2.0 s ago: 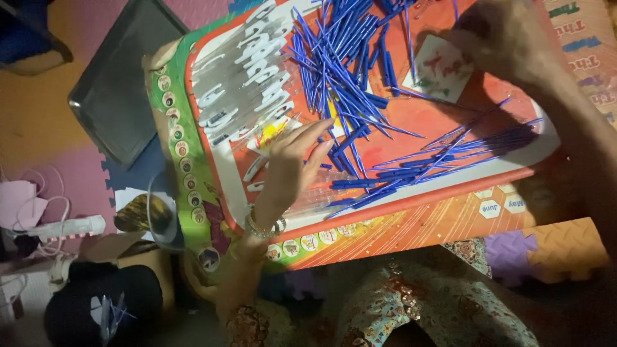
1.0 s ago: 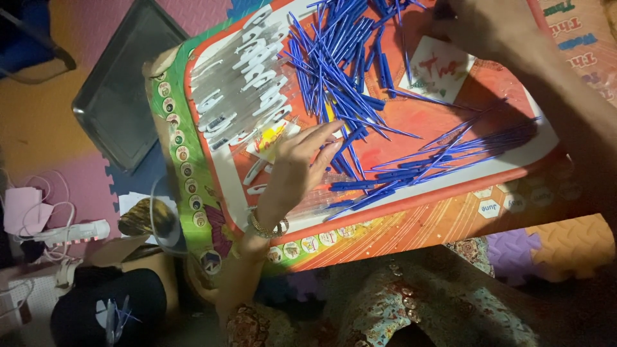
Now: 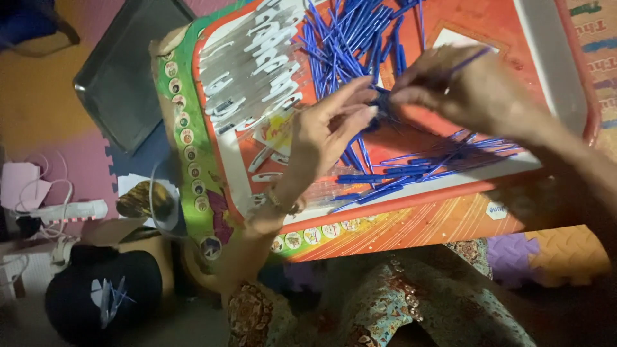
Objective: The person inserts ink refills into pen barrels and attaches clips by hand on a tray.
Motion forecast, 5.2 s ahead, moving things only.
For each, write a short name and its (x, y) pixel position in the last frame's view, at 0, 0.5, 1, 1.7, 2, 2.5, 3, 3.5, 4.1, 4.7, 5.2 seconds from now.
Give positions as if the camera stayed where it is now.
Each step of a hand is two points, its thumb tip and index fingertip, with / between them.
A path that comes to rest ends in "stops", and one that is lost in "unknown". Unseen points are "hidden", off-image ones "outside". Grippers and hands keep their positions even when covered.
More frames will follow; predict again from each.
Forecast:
thin blue ink refill: (448, 72) (447, 70) (467, 51) (459, 55) (449, 62) (424, 90) (426, 77) (418, 88) (413, 126) (416, 122) (419, 96)
clear pen barrel with white clip: (275, 143) (275, 143) (275, 143) (275, 143) (275, 143) (275, 143) (272, 134) (267, 127) (288, 103) (311, 106) (325, 120)
left hand: (370, 116)/(366, 80) (354, 102)/(364, 87) (360, 105)/(374, 90) (361, 106)/(373, 90) (364, 110)/(374, 92) (363, 114)/(357, 84) (274, 149)/(270, 138) (272, 133)/(269, 143) (286, 106)/(288, 94) (308, 105)/(313, 103) (349, 128)/(332, 105)
right hand: (394, 103)/(396, 92) (403, 91)/(399, 81) (405, 83)/(404, 75) (399, 83)/(397, 81) (391, 93)/(390, 91) (380, 106)/(372, 98) (390, 89)/(384, 87) (379, 105)/(372, 101) (372, 137)/(363, 123) (375, 129)/(368, 119) (365, 118)/(359, 104)

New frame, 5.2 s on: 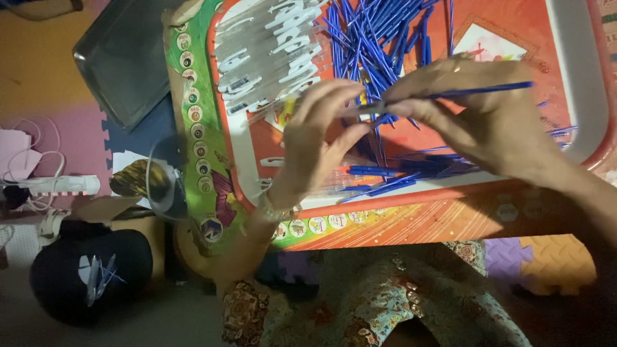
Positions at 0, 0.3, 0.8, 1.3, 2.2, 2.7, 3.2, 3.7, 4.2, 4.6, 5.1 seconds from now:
clear pen barrel with white clip: (345, 113) (346, 96) (332, 102) (331, 114) (347, 133) (351, 135) (352, 138) (355, 137) (360, 140) (359, 136) (364, 128)
blue pen plunger: hidden hidden (386, 107) (393, 111) (406, 104) (407, 109) (391, 122) (388, 121) (391, 127) (387, 122) hidden
left hand: (367, 123)/(354, 98) (356, 110)/(352, 91) (358, 115)/(353, 79) (357, 116)/(359, 109) (369, 139)/(368, 110) (372, 142)/(379, 112) (376, 145)/(377, 121) (378, 148)/(380, 125) (380, 151)/(383, 123) (381, 147)/(382, 129) (365, 138)/(369, 124)
right hand: (394, 112)/(388, 98) (381, 135)/(372, 94) (394, 117)/(388, 103) (395, 122)/(394, 105) (425, 103)/(421, 92) (418, 111)/(413, 102) (399, 127)/(399, 109) (389, 139)/(390, 110) (391, 126)/(394, 121) (393, 123)/(387, 115) (415, 111)/(406, 107)

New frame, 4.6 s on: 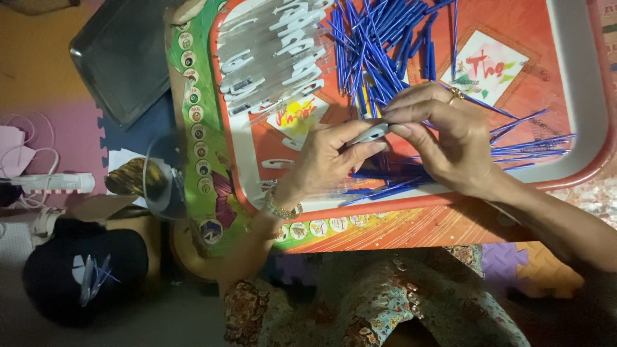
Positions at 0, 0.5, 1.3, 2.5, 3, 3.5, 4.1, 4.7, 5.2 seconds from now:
blue pen plunger: (389, 124) hidden hidden (406, 124) (459, 94) (425, 109) (420, 103) (417, 113) (407, 128)
left hand: (381, 150)/(383, 131) (365, 140)/(369, 125) (379, 138)/(383, 126) (387, 141)/(394, 123) (386, 141)/(393, 111) (384, 141)/(397, 112) (378, 142)/(395, 110) (374, 147)/(388, 116) (380, 151)/(383, 126)
right hand: (394, 126)/(389, 118) (417, 114)/(408, 110) (414, 124)/(405, 115) (409, 126)/(408, 117) (504, 73)/(501, 82) (461, 86)/(462, 81) (445, 97)/(440, 82) (432, 118)/(428, 96) (408, 134)/(411, 117)

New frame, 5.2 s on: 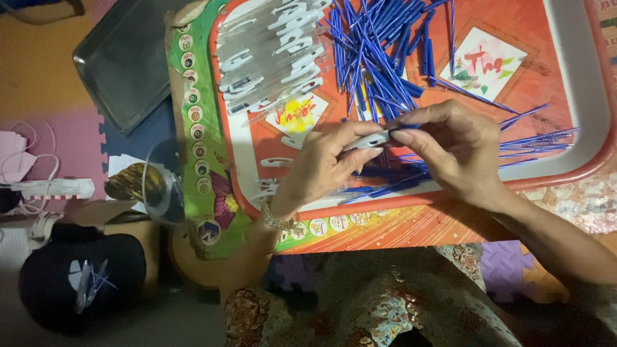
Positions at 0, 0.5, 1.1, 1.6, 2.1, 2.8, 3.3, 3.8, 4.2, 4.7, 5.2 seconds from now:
clear pen barrel with white clip: (361, 143) (356, 134) (363, 134) (369, 135) (364, 128) (107, 161) hidden hidden hidden hidden hidden
blue pen plunger: (403, 129) (388, 120) (390, 122) (396, 126) (389, 119) hidden hidden hidden hidden hidden hidden
thin blue ink refill: (477, 97) (477, 97) (477, 97) (477, 97) (477, 97) (477, 97) (440, 90) (453, 96) (462, 98) (458, 106) (462, 101)
left hand: (377, 153)/(380, 128) (375, 140)/(377, 123) (376, 142)/(382, 125) (386, 146)/(389, 129) (379, 135)/(379, 121) (115, 164)/(116, 168) (150, 163)/(131, 157) (360, 105)/(365, 81) (455, 109)/(457, 97) (455, 105)/(447, 101) (447, 100)/(448, 91)
right hand: (403, 135)/(406, 119) (388, 135)/(394, 116) (397, 120)/(394, 113) (396, 127)/(390, 120) (381, 131)/(383, 111) unknown

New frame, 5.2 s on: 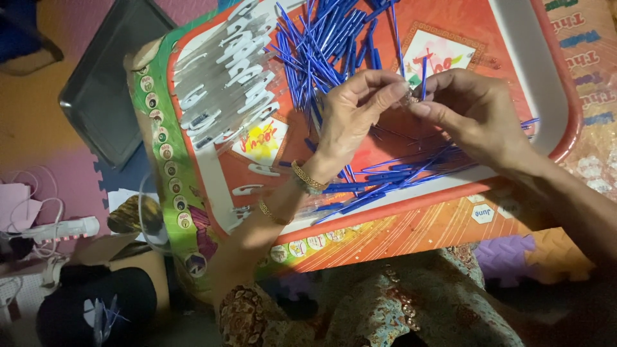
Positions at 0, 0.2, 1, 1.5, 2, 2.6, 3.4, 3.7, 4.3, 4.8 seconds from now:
thin blue ink refill: (423, 87) (423, 91) (426, 87) (512, 51) (507, 71) (482, 79) (439, 87) (428, 89) (407, 97) hidden
clear pen barrel with white clip: hidden hidden hidden hidden hidden hidden (258, 128) (304, 132) (326, 130) (288, 102)
small metal spring: (408, 99) (407, 101) (418, 106) (391, 86) (405, 91) (416, 95) (369, 118) (353, 117) hidden hidden
left hand: (399, 91)/(400, 81) (402, 92)/(401, 85) (411, 103)/(411, 103) (381, 84)/(382, 76) (392, 94)/(395, 84) (402, 107)/(398, 88) (266, 116)/(264, 126) (305, 139)/(312, 116) (329, 139)/(332, 114) (291, 113)/(287, 86)
right hand: (416, 110)/(418, 96) (414, 118)/(419, 97) (415, 107)/(430, 92) (501, 50)/(523, 45) (502, 66)/(520, 62) (457, 81)/(469, 73) (414, 90)/(427, 84) (395, 97)/(408, 88) (357, 120)/(368, 106) (312, 164)/(313, 138)

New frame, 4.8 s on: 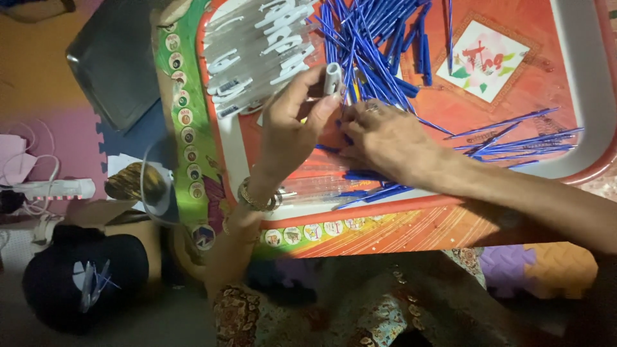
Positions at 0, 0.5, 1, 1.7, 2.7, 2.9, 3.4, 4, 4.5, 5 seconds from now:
clear pen barrel with white clip: (330, 87) (336, 112) (336, 119) (344, 122) (351, 130) (354, 133) (351, 137) (369, 140) (370, 133) (367, 141)
blue pen plunger: hidden (377, 122) (386, 129) (413, 107) (412, 113) (413, 119) (406, 125) (404, 131) stops
left hand: (331, 98)/(330, 69) (354, 124)/(353, 107) (368, 131)/(363, 123) (360, 127)/(378, 105) (370, 137)/(382, 116) (370, 141)/(382, 116) (366, 143)/(374, 124) (378, 151)/(384, 125) (378, 143)/(385, 116) (376, 151)/(389, 131)
right hand: (339, 154)/(343, 128) (394, 132)/(391, 119) (387, 145)/(383, 122) (429, 106)/(427, 103) (417, 117)/(413, 104) (415, 123)/(413, 113) (408, 132)/(405, 119) (399, 133)/(392, 119) (402, 134)/(399, 110) (405, 126)/(401, 122)

